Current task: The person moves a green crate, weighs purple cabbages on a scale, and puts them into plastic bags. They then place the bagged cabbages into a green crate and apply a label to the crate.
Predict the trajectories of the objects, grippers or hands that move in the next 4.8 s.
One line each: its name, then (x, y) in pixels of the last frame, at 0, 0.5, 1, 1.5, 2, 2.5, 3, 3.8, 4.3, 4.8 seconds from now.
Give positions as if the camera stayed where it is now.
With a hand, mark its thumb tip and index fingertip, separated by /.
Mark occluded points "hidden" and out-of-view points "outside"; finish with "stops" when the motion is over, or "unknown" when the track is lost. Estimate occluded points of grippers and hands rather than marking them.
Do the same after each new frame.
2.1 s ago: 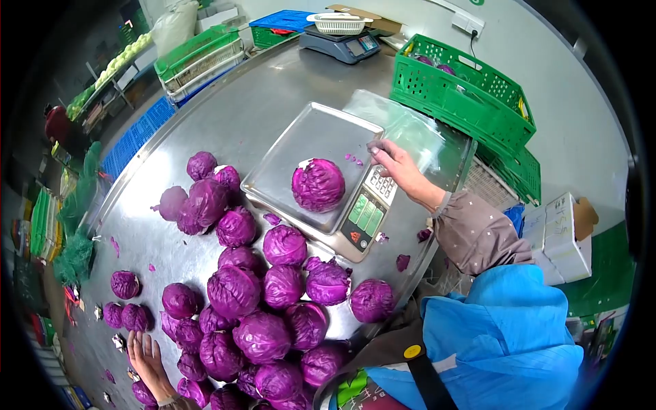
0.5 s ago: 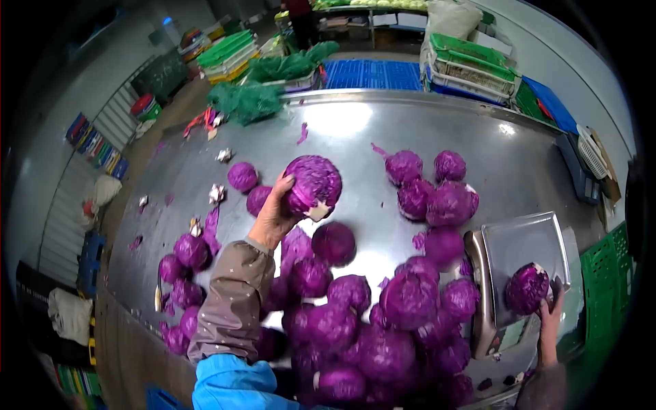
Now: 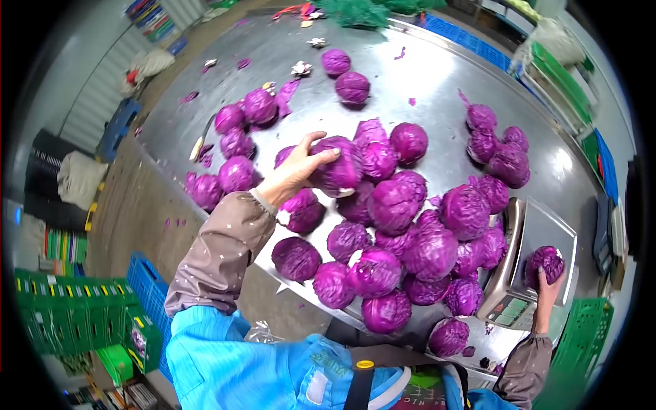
purple cabbage: (544, 268) (547, 266) (547, 266) (548, 270) (542, 263) (548, 276) (542, 326) (544, 371) (548, 362) (567, 335)
purple cabbage: (335, 165) (379, 159) stops
purple cabbage: (259, 106) (259, 106) (259, 106) (259, 106) (265, 101) (286, 99) (439, 195) (555, 274) stops
left hand: (339, 152)/(327, 139) (302, 268)/(279, 233) (298, 264)/(278, 236) (255, 136)/(235, 119) (277, 105)/(259, 86) (250, 87)/(284, 88) (432, 159)/(437, 160) (564, 273)/(561, 235) (568, 263)/(559, 226) (564, 266)/(558, 222)
right hand: (541, 268)/(561, 258) (546, 264)/(562, 257) (547, 265)/(563, 258) (549, 272)/(567, 266) (543, 263)/(562, 259) (547, 280)/(565, 277) (553, 340)/(546, 321) (548, 378)/(548, 365) (552, 369)/(552, 357) (569, 342)/(571, 327)

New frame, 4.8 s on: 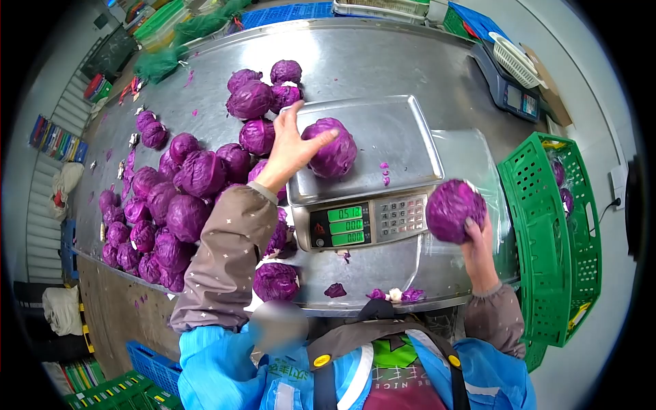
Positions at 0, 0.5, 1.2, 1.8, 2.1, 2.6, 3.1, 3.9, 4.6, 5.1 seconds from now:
purple cabbage: (455, 211) (411, 155) (391, 137) (391, 137) (358, 114) (456, 220) (471, 322) (502, 260) (484, 259) (469, 277)
purple cabbage: (329, 148) (310, 148) (234, 263) (232, 279) stops
clear plastic bag: hidden hidden hidden hidden hidden hidden (479, 220) (511, 228) (465, 269) (465, 287)
left hand: (335, 136)/(297, 104) (305, 134)/(294, 130) (244, 284)/(225, 245) (244, 303)/(214, 266) (230, 295)/(205, 267) (339, 264)/(338, 232) (453, 235)/(463, 225) (505, 251)/(509, 246) (448, 306)/(440, 315) (426, 304)/(430, 314)
right hand: (468, 218)/(471, 196) (406, 168)/(433, 130) (443, 156)/(458, 138) (381, 136)/(409, 99) (341, 124)/(377, 90) (482, 221)/(464, 203) (490, 329)/(475, 309) (494, 268)/(509, 247) (487, 264)/(492, 259) (429, 323)/(437, 315)

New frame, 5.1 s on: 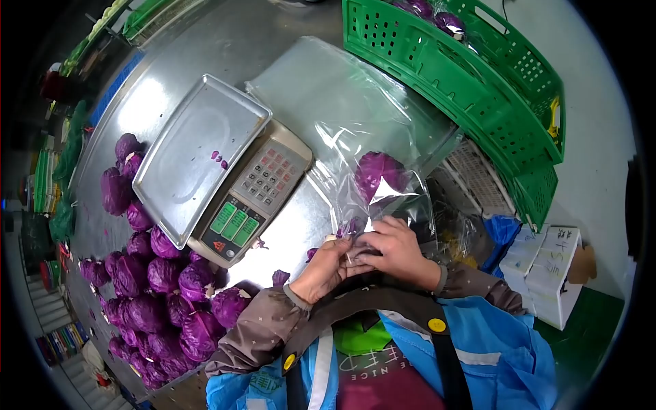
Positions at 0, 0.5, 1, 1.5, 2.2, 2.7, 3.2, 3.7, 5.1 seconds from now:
purple cabbage: (379, 177) (379, 177) (379, 177) (355, 182) (342, 219) (343, 209) (338, 218) (386, 166) hidden
clear plastic bag: (377, 190) (378, 192) (382, 183) (354, 173) (343, 223) (341, 213) (331, 214) (379, 163) hidden
left hand: (348, 238)/(364, 242) (341, 236)/(354, 239) (352, 224)/(357, 214) (265, 158)/(275, 161) (298, 243)/(304, 255) (338, 207)/(330, 186) (302, 190)/(327, 186) (302, 162)/(350, 159) (268, 235)/(275, 221)
right hand: (364, 254)/(365, 241) (443, 288)/(438, 283) (431, 210)/(427, 197) (432, 137)/(418, 145) (367, 186)/(368, 173) (355, 188)/(346, 176) (370, 173)/(357, 181) (406, 117)/(385, 132) (442, 7)/outside

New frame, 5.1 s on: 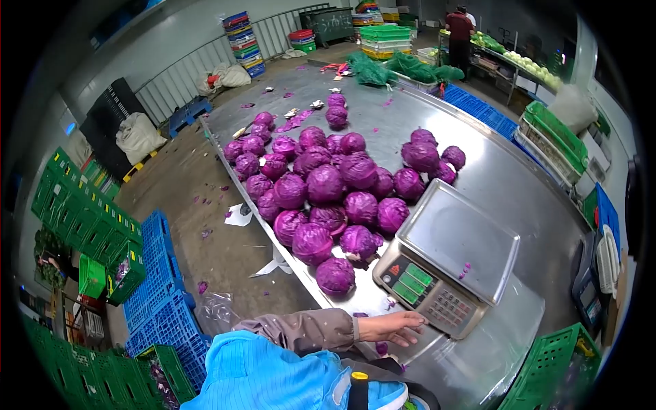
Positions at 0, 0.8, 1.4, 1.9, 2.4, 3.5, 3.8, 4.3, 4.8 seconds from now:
purple cabbage: (263, 121) (263, 121) (262, 114) (260, 106) (313, 175) (446, 203) (446, 203) (446, 203) (393, 170)

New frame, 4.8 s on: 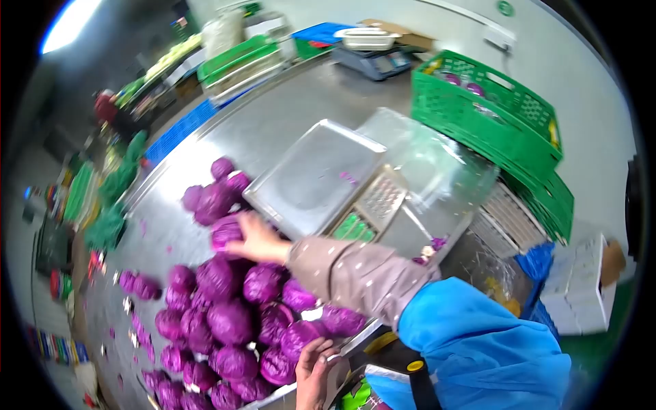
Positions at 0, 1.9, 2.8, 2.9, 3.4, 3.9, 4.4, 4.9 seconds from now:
green crate with yellow latches: (487, 113) hidden hidden hidden outside outside stops

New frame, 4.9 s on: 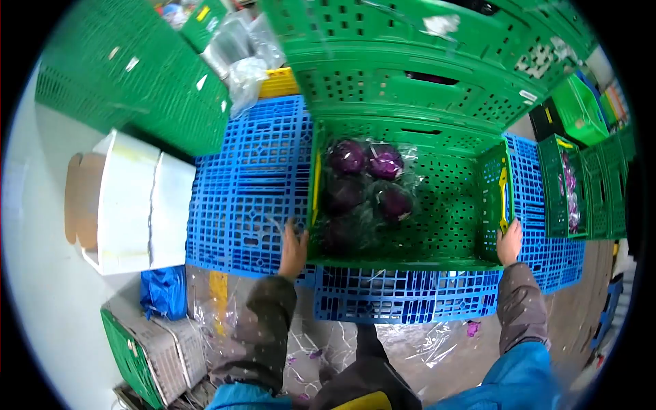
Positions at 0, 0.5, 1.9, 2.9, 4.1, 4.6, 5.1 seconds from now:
green crate with yellow latches: (410, 195) (385, 236) hidden hidden hidden hidden hidden
left hand: (307, 238)/(294, 222) outside outside outside outside outside outside
right hand: (499, 233)/(514, 219) (371, 351)/(378, 341) outside outside outside outside outside

